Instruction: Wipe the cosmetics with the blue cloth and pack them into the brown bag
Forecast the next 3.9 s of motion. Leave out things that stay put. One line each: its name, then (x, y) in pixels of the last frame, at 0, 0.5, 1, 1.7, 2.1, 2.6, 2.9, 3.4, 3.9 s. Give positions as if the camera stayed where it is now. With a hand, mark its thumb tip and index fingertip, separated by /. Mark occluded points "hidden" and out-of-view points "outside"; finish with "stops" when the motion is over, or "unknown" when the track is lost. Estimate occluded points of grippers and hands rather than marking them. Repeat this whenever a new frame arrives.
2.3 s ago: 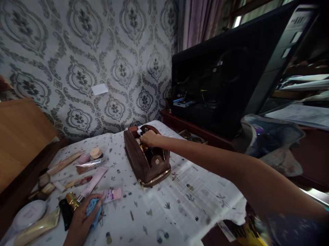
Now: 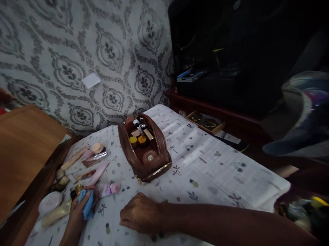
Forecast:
blue cloth: (87, 203) (87, 203) (85, 206) (79, 197) (80, 202) (40, 218) (44, 218) (51, 221) (45, 228)
cream tube with white cap: (57, 214) (57, 214) (57, 214) (57, 214) (57, 214) (57, 214) (57, 214) (64, 208) (74, 208)
pink floral-print tube: (109, 189) (109, 189) (99, 193) (99, 192) (92, 195) (89, 199) (84, 202) (69, 215) (69, 215)
left hand: (93, 189)/(94, 188) (93, 192)/(97, 190) (87, 196)/(92, 193) (79, 197)/(80, 188) (83, 197)/(86, 191) (41, 211)/(44, 204) (45, 218)/(42, 214) (54, 213)/(50, 217) (50, 210)/(54, 208)
right hand: (121, 226)/(127, 222) (116, 216)/(126, 223) (105, 195)/(101, 188) (114, 187)/(110, 181) (114, 184)/(110, 180) (115, 184)/(110, 175) (115, 185)/(110, 176) (111, 187)/(106, 180) (95, 196)/(97, 189)

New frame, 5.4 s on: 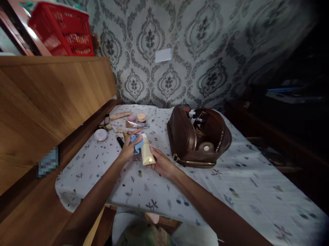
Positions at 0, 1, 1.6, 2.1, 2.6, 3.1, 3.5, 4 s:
blue cloth: (137, 143) (156, 154) (139, 146) (146, 153) (145, 151) (132, 143) (132, 142) (185, 144)
cream tube with white cap: (147, 151) (158, 140) (148, 147) (158, 138) (162, 133) (155, 141) (213, 137) (243, 132)
left hand: (142, 137)/(142, 134) (160, 157)/(154, 138) (139, 138)/(143, 133) (153, 150)/(152, 144) (151, 148)/(149, 142) (134, 133)/(134, 133) (136, 135)/(135, 132) (184, 139)/(198, 134)
right hand: (148, 147)/(144, 149) (156, 140)/(150, 141) (148, 148)/(145, 146) (159, 138)/(154, 136) (153, 143)/(152, 144) (148, 152)/(146, 149) (162, 146)/(160, 146) (267, 138)/(249, 135)

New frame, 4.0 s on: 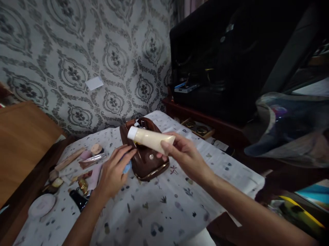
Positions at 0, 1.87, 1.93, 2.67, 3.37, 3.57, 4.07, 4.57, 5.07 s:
blue cloth: (126, 168) (127, 171) (127, 171) (126, 174) (92, 189) (91, 190) (90, 192) (89, 191) (89, 205)
plain pale pink tube: (95, 177) (95, 177) (95, 177) (95, 177) (95, 177) (95, 177) (95, 177) (91, 178) (105, 197)
left hand: (126, 162)/(134, 151) (126, 166)/(135, 152) (126, 166)/(135, 152) (124, 172)/(132, 154) (90, 190)/(91, 181) (89, 193)/(90, 181) (88, 195)/(89, 182) (91, 192)/(89, 184) (93, 203)/(95, 193)

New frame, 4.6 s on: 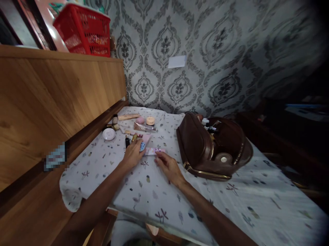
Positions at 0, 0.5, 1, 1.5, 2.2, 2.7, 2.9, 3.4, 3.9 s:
blue cloth: (142, 146) (148, 157) (160, 161) (141, 144) (144, 151) (139, 143) (153, 152) (146, 151) (143, 149)
plain pale pink tube: (146, 139) (156, 160) (164, 166) (153, 157) (159, 156) (154, 151) (162, 154) (161, 152) (160, 151)
left hand: (144, 148)/(144, 142) (151, 157)/(153, 152) (161, 161)/(162, 155) (142, 143)/(143, 139) (147, 152)/(148, 147) (141, 142)/(142, 138) (152, 153)/(155, 142) (143, 151)/(150, 146) (144, 150)/(147, 148)
right hand: (156, 159)/(153, 153) (154, 161)/(154, 152) (158, 168)/(160, 163) (159, 165)/(158, 155) (165, 150)/(163, 157) (165, 151)/(163, 151) (163, 152)/(163, 154) (169, 147)/(169, 154) (172, 147)/(166, 149)

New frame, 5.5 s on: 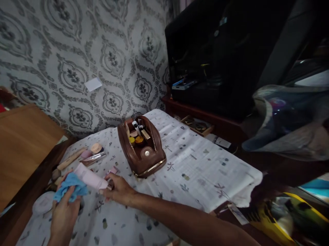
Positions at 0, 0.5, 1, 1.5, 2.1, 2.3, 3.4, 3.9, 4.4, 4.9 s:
blue cloth: (71, 187) (73, 186) (75, 190) (77, 195) (98, 210) (99, 208) (96, 203) (96, 205) (96, 206) (97, 211)
plain pale pink tube: (93, 178) (92, 182) (97, 181) (97, 185) (97, 195) (99, 193) (101, 189) (102, 190) (104, 184) (103, 188)
left hand: (79, 193)/(77, 195) (79, 180)/(77, 180) unknown
right hand: (99, 196)/(102, 186) (99, 206)/(101, 188) (96, 198)/(101, 189) (95, 195)/(97, 191) (97, 203)/(93, 195) (98, 205)/(95, 195) (100, 208)/(101, 201) (96, 213)/(101, 201) (95, 209)/(104, 199) (97, 212)/(102, 198)

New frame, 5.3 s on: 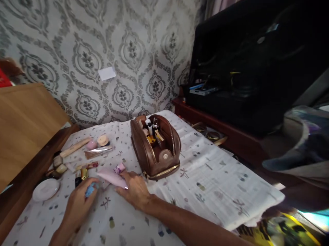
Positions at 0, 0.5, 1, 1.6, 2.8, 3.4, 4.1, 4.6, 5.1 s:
blue cloth: (91, 189) (84, 142) (96, 135) (103, 137) (88, 163) (103, 175) (104, 182) (103, 195) (98, 184)
plain pale pink tube: (113, 178) (109, 188) (111, 187) (111, 186) (108, 187) hidden hidden hidden hidden
round pink jar: (92, 144) (92, 144) hidden hidden (98, 159) (116, 177) (118, 179) (122, 174) (115, 178)
left hand: (96, 187)/(99, 184) (91, 139)/(88, 140) (104, 134)/(98, 135) (106, 136)/(103, 136) (96, 159)/(96, 149) (106, 176)/(105, 165) (104, 183)/(110, 177) (107, 189)/(113, 184) (97, 181)/(102, 177)
right hand: (114, 191)/(119, 176) (117, 197)/(119, 185) (113, 197)/(118, 184) (116, 193)/(119, 184) (119, 189)/(115, 182) (112, 190)/(115, 170) (114, 189)/(117, 173) (118, 182)/(120, 170) (109, 193)/(115, 173)

